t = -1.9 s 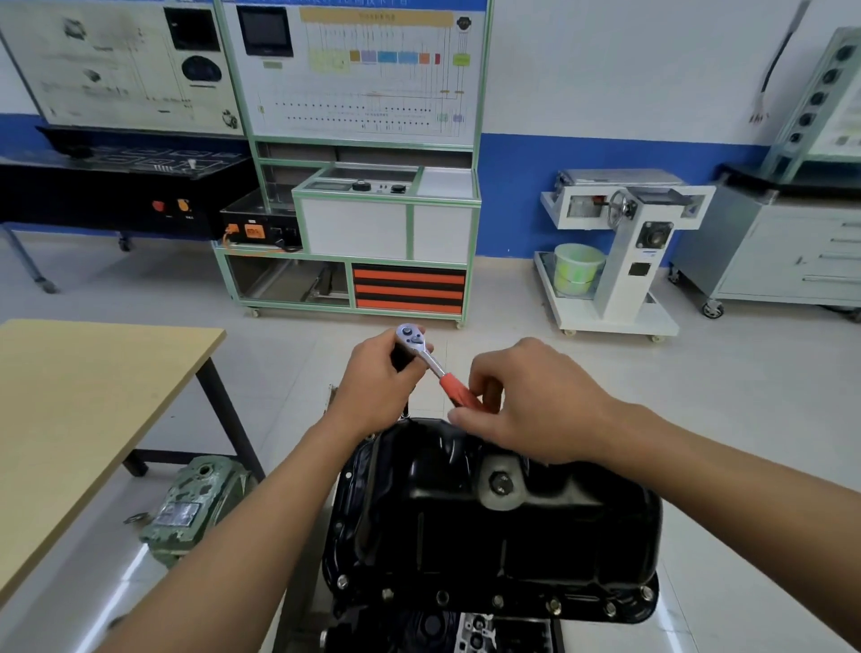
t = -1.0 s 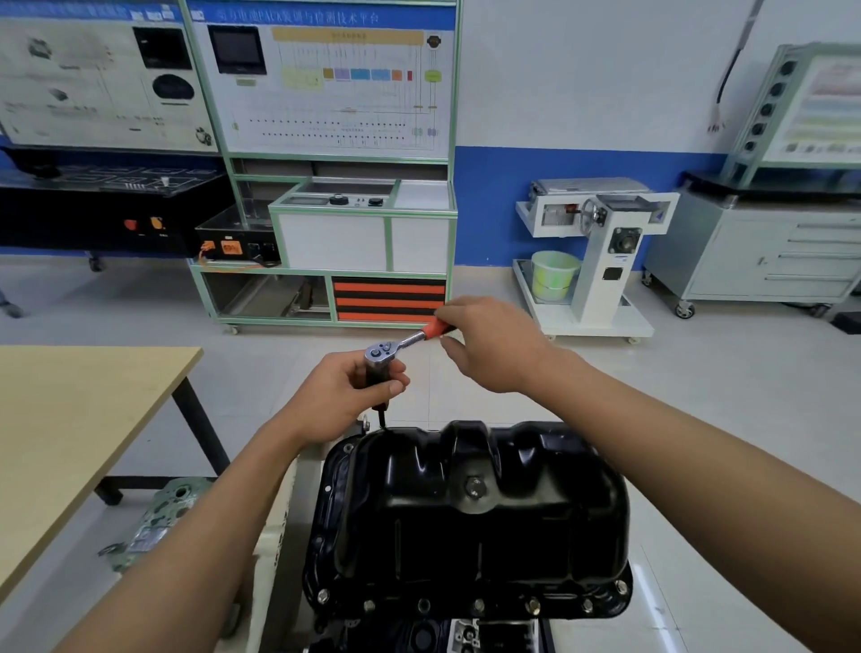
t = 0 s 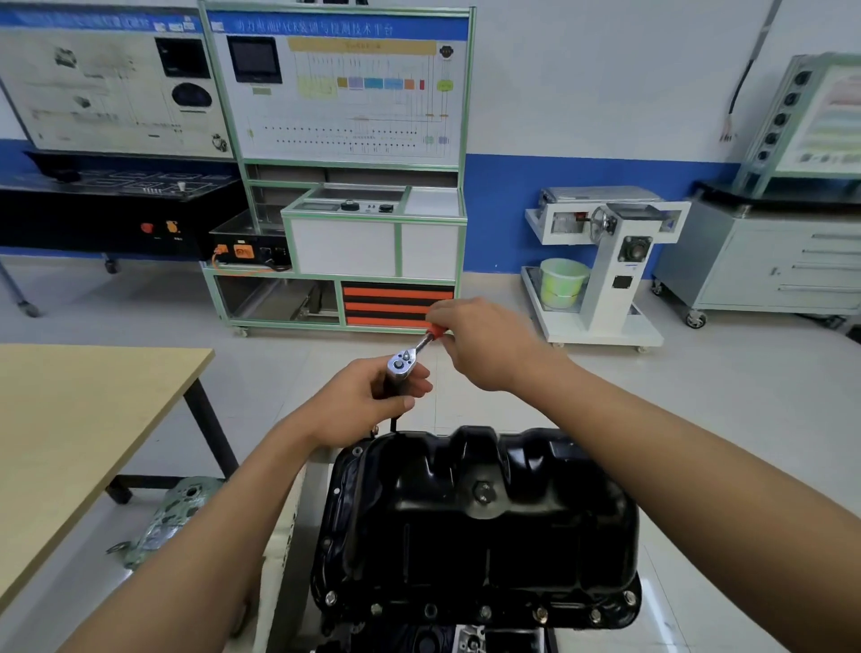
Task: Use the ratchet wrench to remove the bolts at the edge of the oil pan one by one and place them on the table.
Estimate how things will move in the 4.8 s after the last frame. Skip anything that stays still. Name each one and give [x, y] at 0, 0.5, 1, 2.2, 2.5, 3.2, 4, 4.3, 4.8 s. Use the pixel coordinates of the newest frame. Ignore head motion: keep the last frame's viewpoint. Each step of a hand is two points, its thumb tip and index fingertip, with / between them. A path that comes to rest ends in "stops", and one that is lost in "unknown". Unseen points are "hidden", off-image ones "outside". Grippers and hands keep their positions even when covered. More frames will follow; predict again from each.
red-handled ratchet wrench with socket extension: [417, 349] [429, 385] [415, 354] [416, 357] [415, 345] [407, 372] [436, 350] [438, 387] [426, 368]
left hand: [406, 400]/[421, 379] [422, 385]/[423, 379] [419, 389]/[416, 385] [411, 385]/[415, 378] [405, 395]/[420, 371] [409, 368]/[403, 364] [416, 397]/[424, 378] [422, 383]/[425, 372] [422, 397]/[428, 393]
right hand: [451, 333]/[442, 338] [420, 401]/[465, 410] [438, 343]/[439, 350] [431, 351]/[442, 364] [436, 334]/[416, 323] [410, 416]/[437, 415] [466, 344]/[464, 353] [443, 406]/[486, 426] [451, 358]/[454, 373]

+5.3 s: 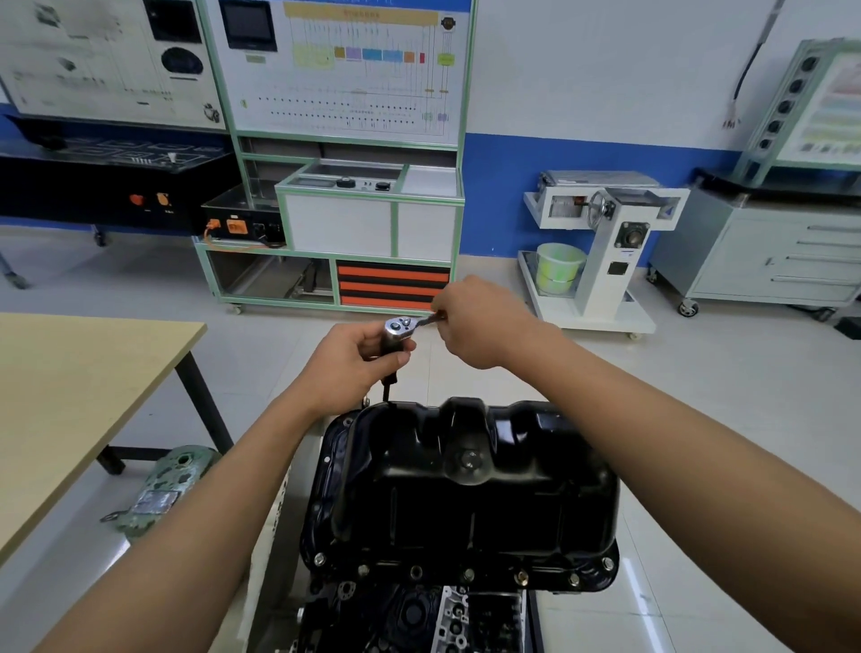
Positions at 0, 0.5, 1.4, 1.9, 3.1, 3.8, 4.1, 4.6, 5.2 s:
red-handled ratchet wrench with socket extension: [421, 322] [413, 356] [428, 331] [414, 332] [401, 326] [389, 328] [420, 381] [390, 330] [391, 329]
left hand: [402, 357]/[413, 340] [405, 349]/[410, 343] [408, 354]/[416, 329] [408, 356]/[405, 342] [411, 354]/[410, 337] [402, 358]/[402, 336] [393, 358]/[386, 346] [392, 360]/[397, 340] [403, 364]/[400, 342]
right hand: [451, 318]/[447, 324] [408, 373]/[448, 381] [439, 337]/[446, 327] [434, 328]/[411, 320] [403, 333]/[400, 330] [392, 330]/[413, 335] [379, 332]/[404, 333] [413, 327]/[395, 331] [386, 334]/[409, 326]

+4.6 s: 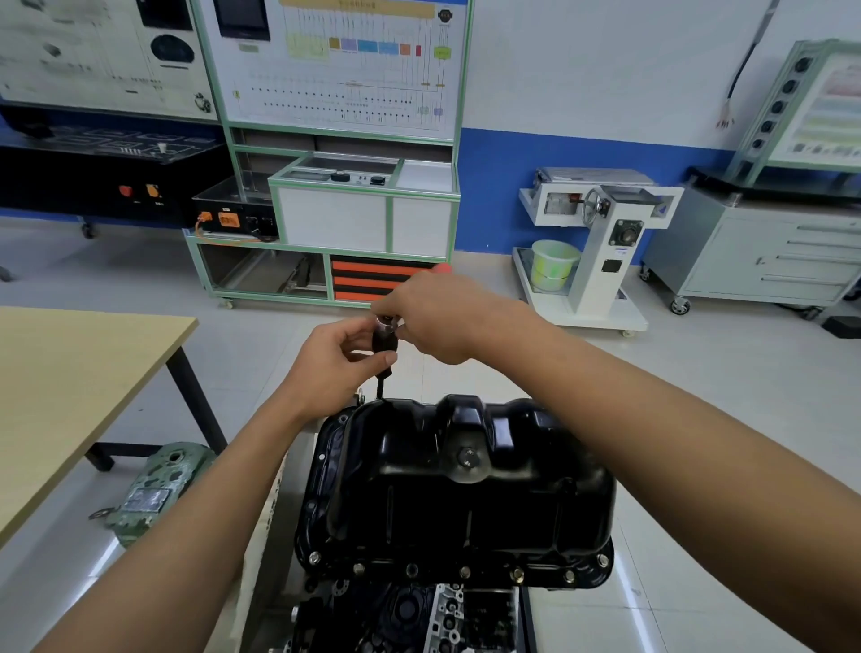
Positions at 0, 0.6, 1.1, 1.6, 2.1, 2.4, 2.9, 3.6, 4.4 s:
red-handled ratchet wrench with socket extension: [387, 326] [389, 325] [384, 326] [380, 326] [391, 320] [430, 374] [384, 329] [418, 363] [390, 314]
left hand: [389, 357]/[394, 336] [400, 361]/[397, 338] [393, 363]/[399, 348] [386, 361]/[393, 341] [395, 354]/[404, 343] [396, 357]/[397, 348] [394, 365]/[399, 346] [402, 355]/[405, 350] [384, 358]/[389, 341]
right hand: [410, 323]/[392, 327] [383, 330]/[407, 323] [392, 329]/[388, 326] [390, 331]/[391, 331] [383, 322]/[413, 317] [378, 318]/[402, 311] [413, 331]/[390, 336] [378, 328]/[408, 319] [372, 333]/[386, 315]

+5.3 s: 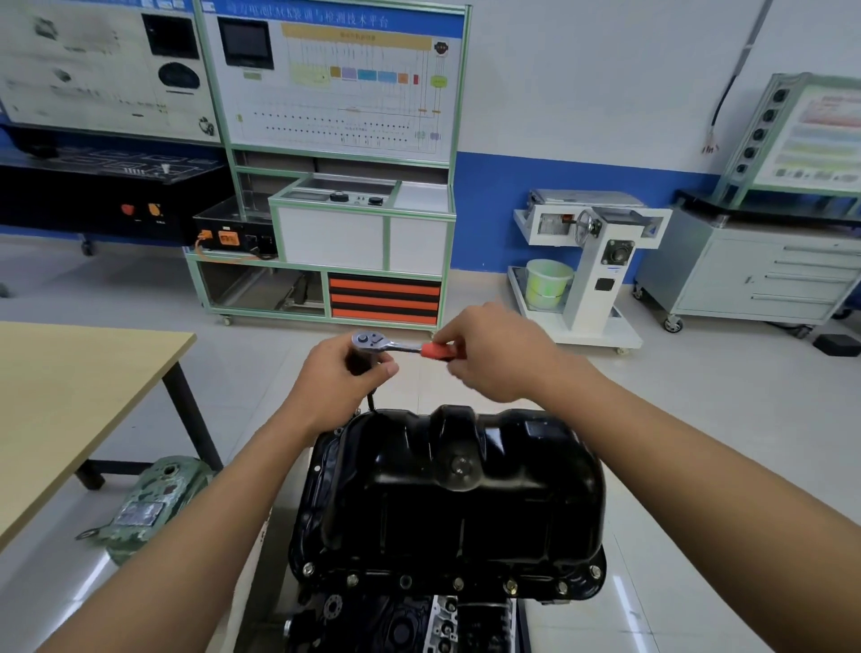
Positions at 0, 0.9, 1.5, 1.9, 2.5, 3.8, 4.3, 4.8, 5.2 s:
red-handled ratchet wrench with socket extension: [402, 347] [403, 352] [405, 345] [418, 333] [405, 353] [409, 346] [415, 327] [387, 366] [409, 344]
left hand: [390, 364]/[386, 362] [394, 355]/[393, 349] [385, 371]/[393, 356] [391, 368]/[401, 344] [390, 357]/[391, 342] [390, 360]/[398, 344] [394, 359]/[392, 335] [385, 359]/[379, 339] [385, 363]/[389, 342]
right hand: [455, 356]/[428, 350] [419, 364]/[453, 371] [439, 338]/[441, 336] [451, 332]/[448, 338] [421, 365]/[452, 379] [423, 349]/[446, 349] [449, 332]/[439, 336] [377, 386]/[418, 388] [429, 346]/[432, 352]

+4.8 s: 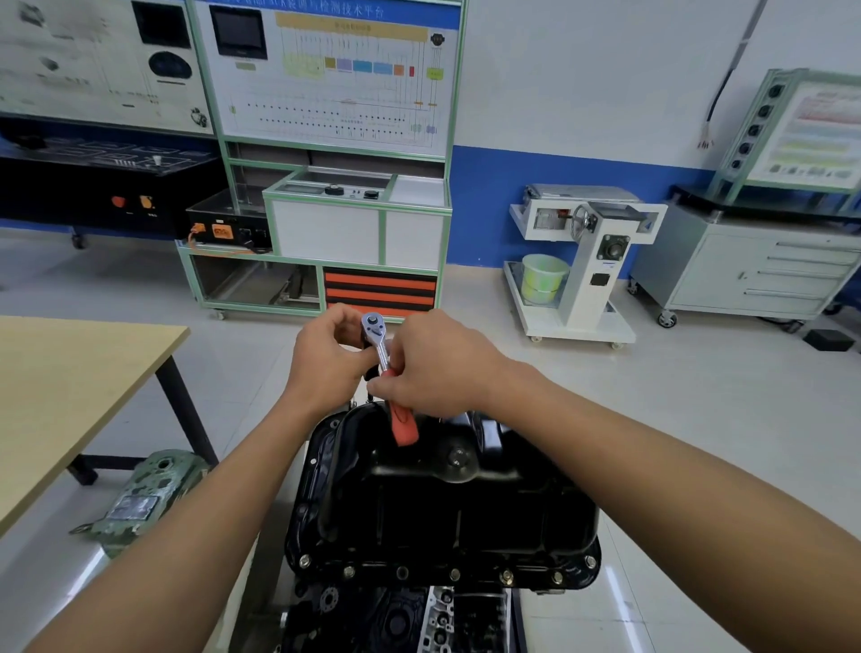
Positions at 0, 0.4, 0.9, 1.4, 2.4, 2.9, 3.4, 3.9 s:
red-handled ratchet wrench with socket extension: [383, 358] [406, 336] [413, 319] [392, 345] [407, 333] [393, 343] [408, 317] [397, 358]
left hand: [382, 351]/[376, 331] [382, 356]/[386, 334] [389, 356]/[388, 327] [382, 341]/[377, 319] [385, 346]/[385, 327] [387, 348]/[380, 336] [388, 360]/[395, 331] [394, 356]/[382, 337]
right hand: [373, 378]/[415, 380] [426, 338]/[429, 344] [444, 318]/[441, 324] [399, 370]/[410, 372] [431, 340]/[447, 357] [406, 355]/[420, 360] [430, 307]/[424, 313] [393, 374]/[430, 393]

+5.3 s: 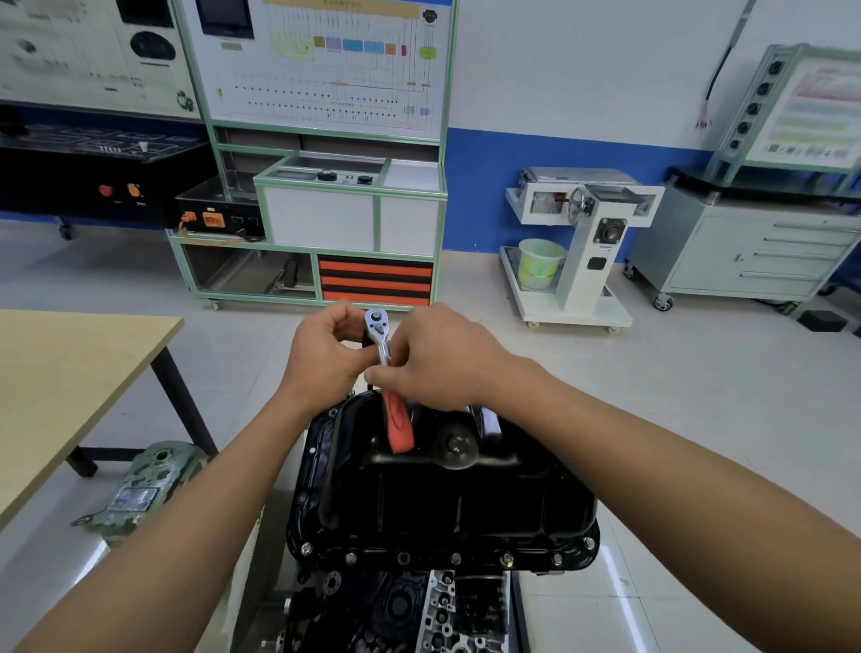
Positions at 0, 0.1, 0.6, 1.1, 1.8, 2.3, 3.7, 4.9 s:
red-handled ratchet wrench with socket extension: [385, 354] [386, 353] [402, 310] [413, 320] [398, 328] [409, 305] stops
left hand: [387, 355]/[380, 334] [387, 354]/[372, 335] [387, 361]/[394, 337] [394, 346]/[386, 326] [384, 338]/[371, 325] [389, 348]/[399, 326] [395, 356]/[394, 333] [396, 361]/[395, 337]
right hand: [370, 371]/[418, 385] [373, 371]/[420, 383] [431, 306]/[406, 301] [425, 319]/[428, 327] [418, 339]/[414, 336] [436, 307]/[427, 293] [432, 307]/[419, 303] [431, 308]/[406, 294]

